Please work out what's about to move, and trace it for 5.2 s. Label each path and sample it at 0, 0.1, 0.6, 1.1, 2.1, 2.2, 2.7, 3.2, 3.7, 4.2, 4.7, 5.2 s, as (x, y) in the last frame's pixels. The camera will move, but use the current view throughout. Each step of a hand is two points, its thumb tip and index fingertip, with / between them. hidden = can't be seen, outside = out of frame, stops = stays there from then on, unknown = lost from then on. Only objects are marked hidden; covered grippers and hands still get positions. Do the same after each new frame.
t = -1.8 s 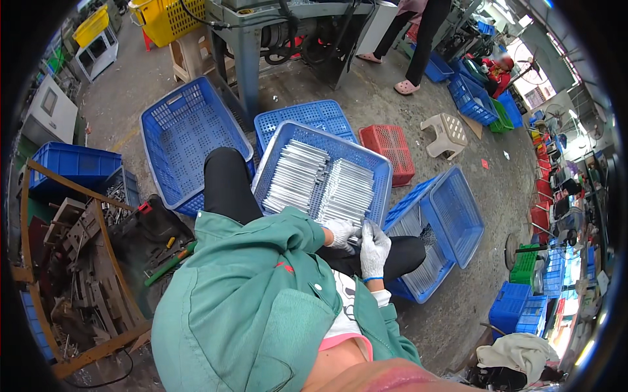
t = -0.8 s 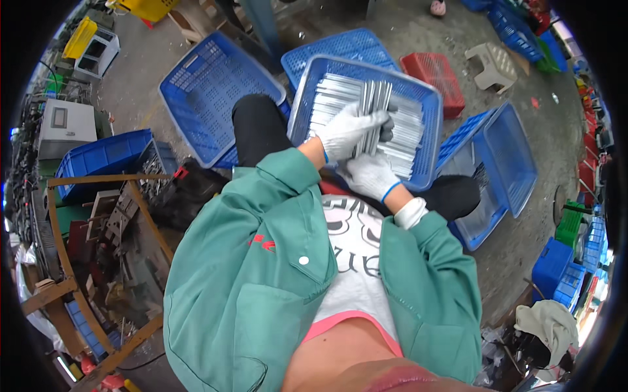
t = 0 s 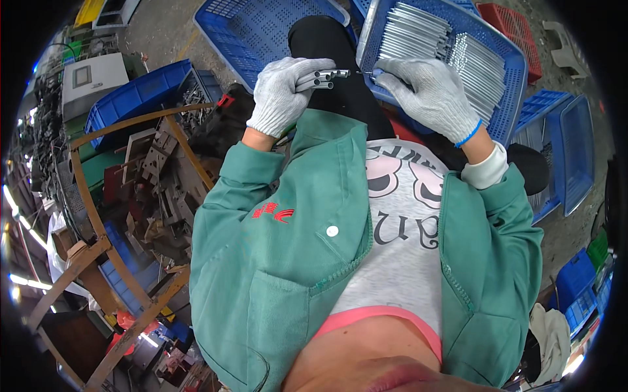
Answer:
bundle of silver metal tubes: (319, 78) (319, 83) (318, 91) (314, 97) (310, 87) (309, 86) (311, 92) (314, 95) (314, 96) (320, 97) (326, 101) (324, 106)
small blue-handled deburring tool: (376, 73) (372, 77) (363, 88) (356, 91) (362, 75) (361, 76) (359, 82) (359, 90) (357, 95) (362, 82) stops
left hand: (315, 82)/(331, 67) (315, 87)/(328, 70) (319, 93)/(328, 75) (314, 94)/(323, 79) (308, 101)/(310, 83) (306, 101)/(309, 83) (308, 101)/(316, 87) (305, 101)/(315, 82) (310, 99)/(318, 85) (310, 108)/(320, 90) (313, 109)/(328, 92) (314, 103)/(327, 88)
right hand: (386, 78)/(388, 72) (379, 80)/(382, 76) (370, 92)/(373, 88) (363, 91)/(367, 87) (367, 78)/(372, 70) (367, 80)/(372, 71) (364, 86)/(367, 77) (364, 87)/(368, 83) (362, 91)/(366, 84) (368, 86)/(373, 76) (366, 88)/(370, 73) (362, 86)/(372, 81)

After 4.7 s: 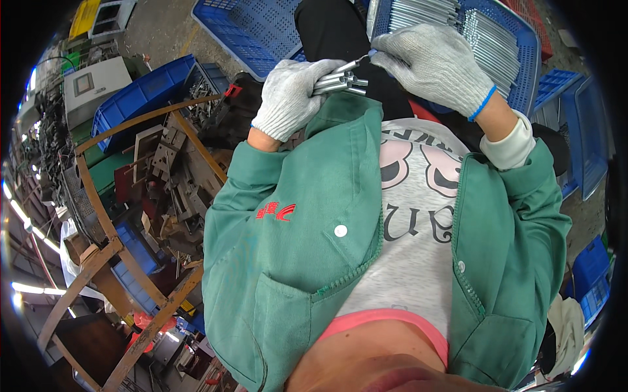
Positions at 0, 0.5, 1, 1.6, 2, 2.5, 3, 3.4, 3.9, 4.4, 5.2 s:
bundle of silver metal tubes: (336, 79) (334, 84) (335, 84) (334, 82) (377, 39) (421, 55) (398, 28) (379, 43) (386, 56) (386, 60) (391, 50)
small blue-handled deburring tool: (372, 53) (371, 56) (371, 56) (373, 68) (442, 16) (442, 32) (442, 48) (441, 61) (431, 67) (430, 63) (449, 58)
left hand: (323, 88)/(337, 69) (323, 81)/(336, 64) (321, 79)/(334, 64) (323, 79)/(336, 63) (366, 41)/(381, 26) (414, 58)/(421, 54) (397, 40)/(405, 30) (377, 53)/(383, 44) (393, 58)/(398, 47) (391, 60)/(398, 50) (393, 65)/(392, 55)
right hand: (379, 61)/(381, 46) (374, 59)/(383, 54) (373, 59)/(380, 53) (378, 62)/(383, 51) (442, 22)/(441, 16) (492, 64)/(489, 70) (472, 55)/(471, 48) (451, 66)/(451, 61) (441, 70)/(444, 64) (439, 66)/(443, 64) (453, 63)/(457, 55)

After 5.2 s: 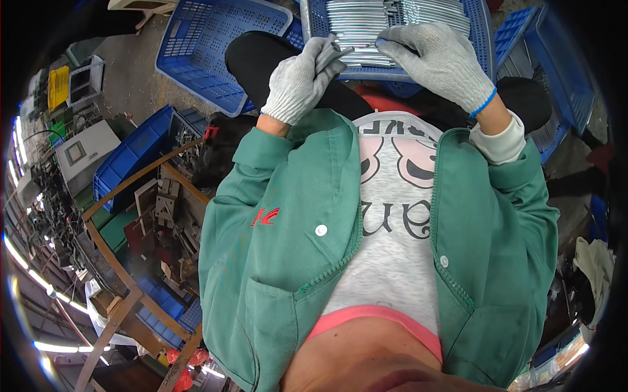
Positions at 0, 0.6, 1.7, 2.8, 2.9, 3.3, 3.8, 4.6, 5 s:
bundle of silver metal tubes: (329, 56) (328, 67) (331, 70) (340, 66) (339, 67) (340, 71) (341, 69) (361, 43) (349, 28)
small blue-handled deburring tool: (380, 43) (375, 55) (371, 63) (385, 57) (382, 58) (382, 64) (381, 62) (421, 61) (416, 39)
left hand: (335, 69)/(332, 60) (333, 71)/(335, 57) (333, 69)/(338, 53) (347, 68)/(346, 52) (343, 67)/(345, 51) (340, 70)/(344, 55) (337, 66)/(346, 53) (361, 43)/(365, 34) (357, 32)/(357, 23)
right hand: (383, 47)/(389, 37) (380, 56)/(384, 47) (376, 61)/(381, 59) (388, 54)/(396, 47) (386, 60)/(392, 53) (386, 60)/(394, 58) (390, 58)/(396, 54) (429, 65)/(434, 71) (422, 46)/(427, 41)

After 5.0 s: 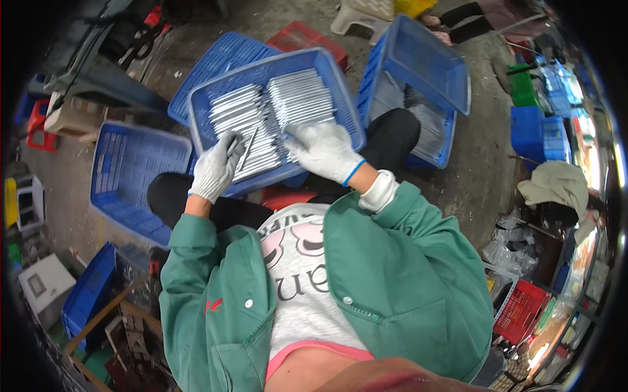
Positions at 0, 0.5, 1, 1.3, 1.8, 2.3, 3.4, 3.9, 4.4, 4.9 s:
bundle of silver metal tubes: (234, 148) (237, 159) (242, 171) (243, 174) (242, 173) (251, 154) (244, 167) (244, 168) (245, 169) (245, 163)
small blue-handled deburring tool: (286, 138) (275, 147) (271, 163) (269, 150) (273, 147) (277, 144) (276, 153) (274, 158) (272, 153) (274, 142)
left hand: (241, 150)/(239, 141) (240, 158)/(245, 149) (250, 164)/(247, 154) (249, 164)/(246, 156) (241, 171)/(241, 159) (250, 155)/(251, 146) (247, 166)/(245, 159) (250, 166)/(247, 158) (250, 165)/(247, 158) (250, 158)/(247, 149)
right hand: (291, 143)/(296, 135) (279, 150)/(279, 139) (275, 158)/(281, 151) (274, 155)/(281, 151) (270, 158)/(278, 154) (280, 145)/(289, 145) (278, 156)/(284, 145) (280, 157)/(286, 151) (277, 156)/(284, 147) (277, 147)/(282, 143)

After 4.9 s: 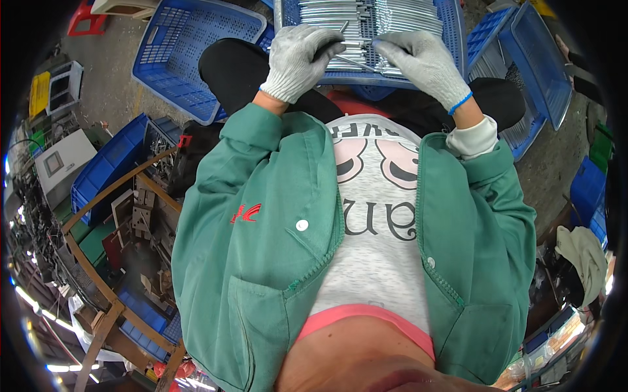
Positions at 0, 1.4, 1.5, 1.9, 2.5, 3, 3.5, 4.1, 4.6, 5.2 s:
bundle of silver metal tubes: hidden hidden hidden hidden (422, 80) (415, 38) (377, 32) (331, 46) (335, 65) (340, 70)
small blue-handled deburring tool: (376, 42) (427, 78) (437, 79) (448, 76) (454, 78) (432, 88) (419, 76) (398, 59) (390, 67) (390, 69)
left hand: (342, 48)/(341, 38) (333, 57)/(339, 43) (333, 58)/(339, 46) (418, 74)/(412, 58) (429, 92)/(412, 72) (426, 58)/(418, 54) (386, 19)/(398, 18) (334, 58)/(335, 52) (326, 69)/(345, 54) (340, 71)/(349, 55)
right hand: (380, 48)/(382, 47) (430, 83)/(433, 79) (437, 87)/(441, 82) (449, 82)/(449, 79) (455, 86)/(457, 78) (437, 91)/(437, 88) (366, 92)/(377, 92) (401, 68)/(405, 59) (395, 72)/(400, 62) (396, 75)/(400, 67)

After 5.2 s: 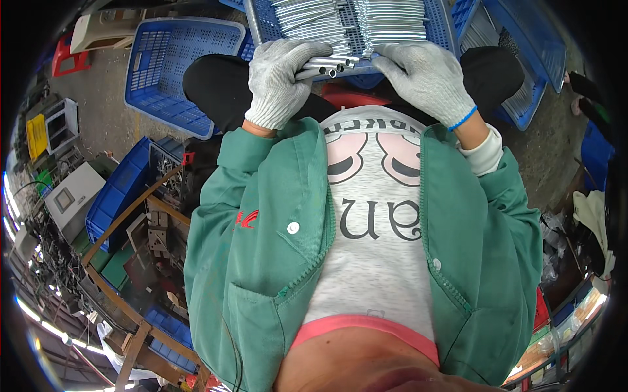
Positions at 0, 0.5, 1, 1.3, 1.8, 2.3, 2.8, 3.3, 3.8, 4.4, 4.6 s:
bundle of silver metal tubes: (323, 67) (322, 69) (324, 45) (326, 46) (318, 42) (323, 48) (324, 51) (323, 58) (290, 28) (287, 39) (302, 40)
small blue-handled deburring tool: (375, 56) (373, 56) (381, 44) (379, 49) (377, 56) (374, 61) (373, 60) (376, 60) (363, 40) (374, 42) (378, 43)
left hand: (323, 67)/(328, 50) (320, 71)/(328, 52) (312, 55)/(322, 41) (317, 56)/(314, 45) (321, 57)/(318, 42) (333, 62)/(327, 42) (331, 59)/(324, 46) (320, 60)/(331, 47) (296, 37)/(294, 30) (291, 42)/(297, 31) (306, 49)/(308, 40)

